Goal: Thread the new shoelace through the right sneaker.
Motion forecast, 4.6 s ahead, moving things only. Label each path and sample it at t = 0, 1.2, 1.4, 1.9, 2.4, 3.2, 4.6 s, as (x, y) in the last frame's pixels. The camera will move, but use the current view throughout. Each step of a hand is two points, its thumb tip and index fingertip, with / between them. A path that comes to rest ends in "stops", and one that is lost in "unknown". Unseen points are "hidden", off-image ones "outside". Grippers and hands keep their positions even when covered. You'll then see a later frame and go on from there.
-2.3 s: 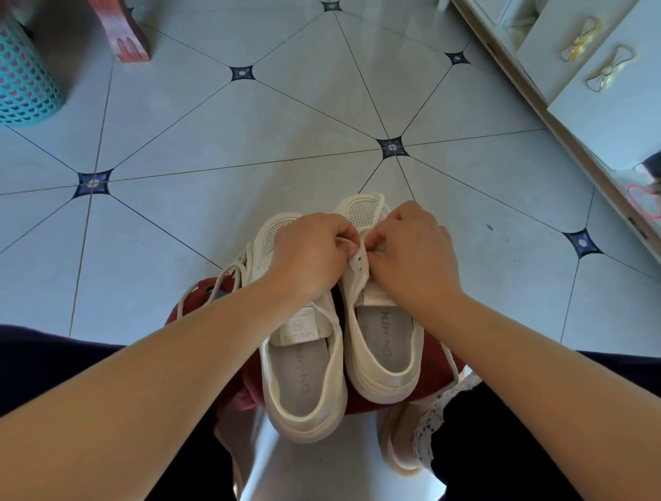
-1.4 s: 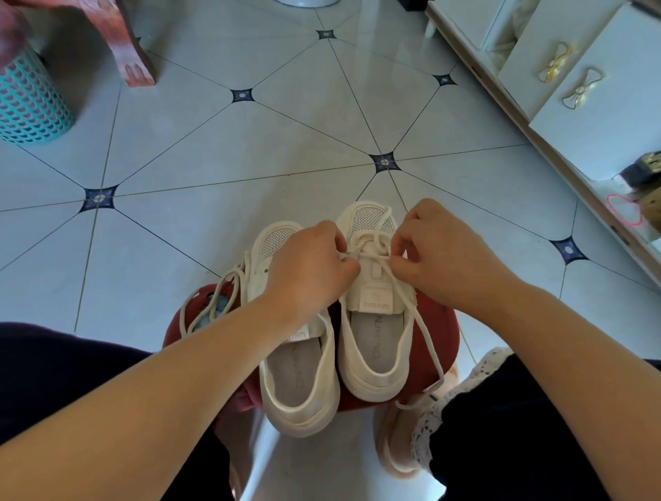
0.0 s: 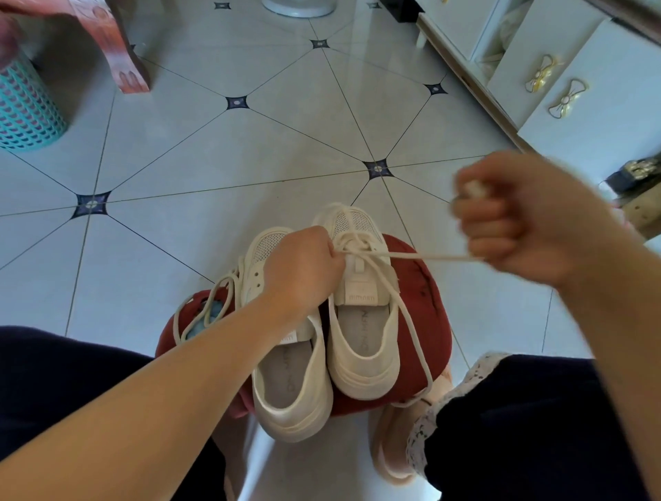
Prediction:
new white shoelace: (398, 256) (391, 268) (372, 252) (355, 263) (370, 278) (371, 237) (363, 244)
left hand: (331, 247)/(330, 261) (337, 247)/(332, 259) (342, 248)/(337, 258) (343, 249)/(337, 261) (347, 252)/(345, 261) (319, 204)/(322, 201) (343, 162)/(351, 170)
right hand: (450, 182)/(489, 193) (391, 269)/(401, 280) (370, 260)/(376, 246) (352, 256)/(367, 263) (401, 329)/(384, 311) (420, 220)/(415, 231) (411, 254)/(418, 261)

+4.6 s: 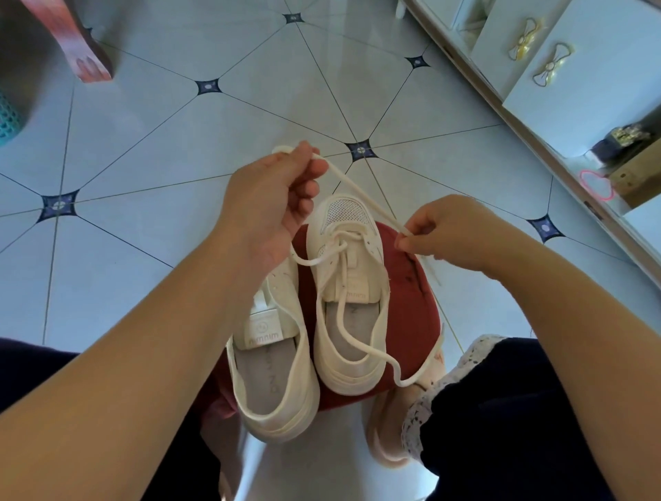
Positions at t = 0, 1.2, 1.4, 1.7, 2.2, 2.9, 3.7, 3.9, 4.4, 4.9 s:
white sneaker, partly laced: (350, 294) (355, 294) (355, 294) (354, 296) (357, 292) (346, 293) (355, 293) (357, 308) (364, 309) (363, 311)
new white shoelace: (341, 232) (371, 245) (371, 246) (367, 233) (353, 239) (327, 249) (349, 247) (347, 254) (370, 264) (359, 262)
left hand: (310, 145)/(320, 154) (370, 240)/(366, 233) (371, 241)/(368, 238) (357, 238)/(355, 237) (327, 217)/(332, 220) (288, 185)/(287, 183) (341, 236)/(350, 240) (350, 233)/(360, 238) (366, 258)/(375, 266) (351, 219)/(329, 193)
right hand: (392, 240)/(400, 247) (368, 236)/(369, 224) (363, 241)/(365, 227) (353, 253)/(355, 226) (379, 242)/(379, 222) (364, 244)/(364, 222) (371, 246)/(375, 234) (376, 263)/(372, 255) (380, 224)/(372, 212) (376, 233)/(371, 228)

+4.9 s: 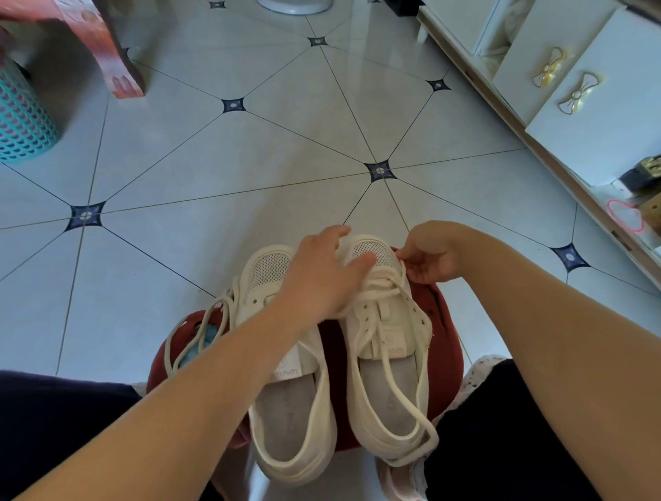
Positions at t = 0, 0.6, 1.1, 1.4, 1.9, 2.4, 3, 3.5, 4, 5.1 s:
new white shoelace: (380, 291) (381, 300) (389, 289) (388, 294) (401, 303) (386, 314) (385, 324) (380, 337) (378, 335) (372, 311)
left hand: (377, 252)/(355, 222) (357, 256)/(352, 225) (370, 258)/(359, 227) (359, 246)/(363, 249) (411, 298)/(398, 289) (354, 311)/(364, 318) (409, 296)/(382, 296) (347, 367)/(366, 365) (405, 311)/(369, 298) (340, 295)/(335, 296)
right hand: (399, 262)/(394, 257) (389, 238)/(383, 233) (341, 197)/(332, 181) (395, 264)/(383, 255) (395, 301)/(414, 313) (418, 293)/(422, 300) (403, 292)/(412, 299) (406, 290)/(410, 298) (400, 290)/(406, 296) (403, 288)/(405, 285)

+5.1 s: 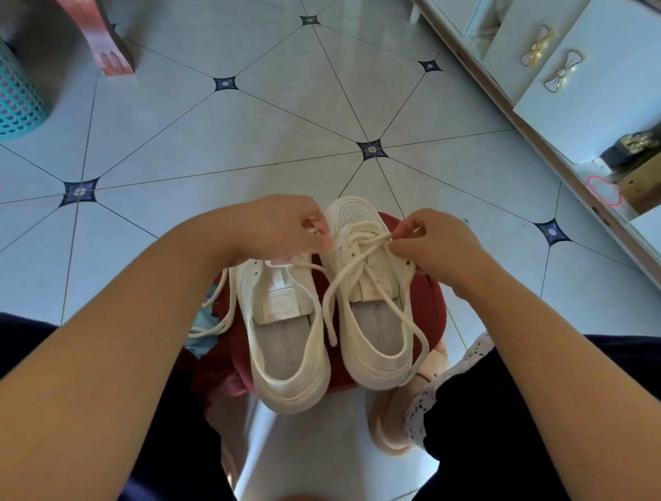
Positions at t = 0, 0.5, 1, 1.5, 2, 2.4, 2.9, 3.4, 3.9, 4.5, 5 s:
new white shoelace: (362, 260) (362, 263) (359, 264) (357, 262) (357, 263) (357, 263) (364, 268) (368, 257) (374, 254) (373, 254) (370, 249)
left hand: (332, 244)/(328, 246) (341, 246)/(348, 238) (342, 228)/(345, 215) (349, 236)/(349, 233) (337, 243)/(338, 247) (339, 246)/(343, 253) (373, 245)/(368, 234) (342, 254)/(354, 243) (346, 258)/(364, 240) (353, 252)/(356, 239) (338, 236)/(332, 249)
right hand: (390, 241)/(392, 238) (368, 244)/(373, 257) (352, 236)/(349, 233) (354, 230)/(352, 230) (356, 252)/(356, 247) (352, 253)/(349, 248) (369, 242)/(363, 238) (418, 192)/(412, 194) (445, 148)/(452, 149) (376, 214)/(374, 217) (386, 202)/(380, 206)

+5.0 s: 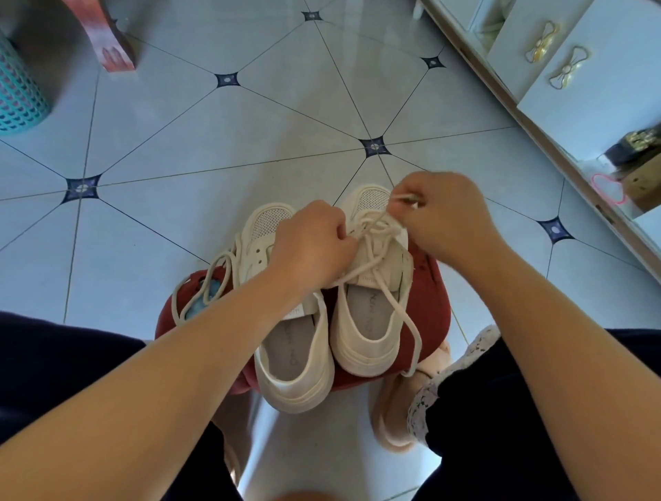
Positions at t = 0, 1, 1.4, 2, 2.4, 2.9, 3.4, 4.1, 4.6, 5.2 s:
new white shoelace: (375, 246) (375, 237) (369, 233) (370, 234) (369, 227) (372, 225) (370, 230) (367, 226) (360, 223) (369, 234)
left hand: (343, 233)/(336, 246) (351, 235)/(341, 243) (357, 242)/(344, 242) (359, 234)/(373, 221) (358, 198)/(361, 204) (359, 207)/(359, 185) (368, 215)/(365, 193) (337, 186)/(353, 168) (294, 117)/(316, 91) (355, 218)/(367, 215)
right hand: (391, 198)/(385, 203) (404, 179)/(414, 174) (377, 205)/(382, 209) (372, 206)/(383, 204) (371, 206)/(381, 212) (382, 201)/(375, 191) (372, 212)/(373, 192) (386, 195)/(384, 194) (378, 232)/(379, 233) (391, 235)/(381, 232)

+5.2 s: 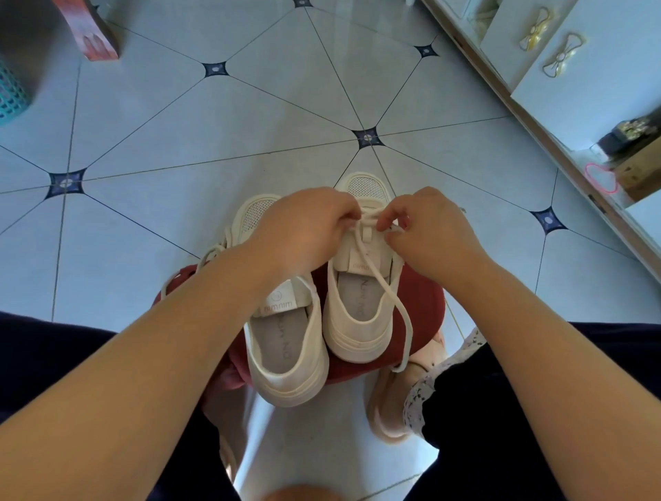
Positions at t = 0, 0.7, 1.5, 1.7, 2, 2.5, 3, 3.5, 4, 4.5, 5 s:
new white shoelace: (362, 227) (355, 228) (367, 217) (367, 217) (352, 212) (352, 212) (356, 212) (372, 223) stops
left hand: (347, 210)/(360, 207) (339, 220)/(356, 219) (342, 195)/(366, 177) (358, 195)/(364, 183) (324, 162)/(332, 170) (322, 188)/(318, 193) (339, 162)/(340, 149) (373, 199)/(387, 190) (359, 209)/(371, 203) (365, 219)/(369, 208) (373, 215)/(373, 199)
right hand: (384, 227)/(374, 225) (363, 231)/(372, 221) (369, 216)/(365, 223) (367, 218)/(367, 223) (368, 219)/(367, 228) (370, 215)/(369, 226) (367, 219)/(368, 224) (367, 216)/(367, 224) (369, 219)/(367, 222) (374, 222)/(371, 215) (385, 215)/(381, 218)

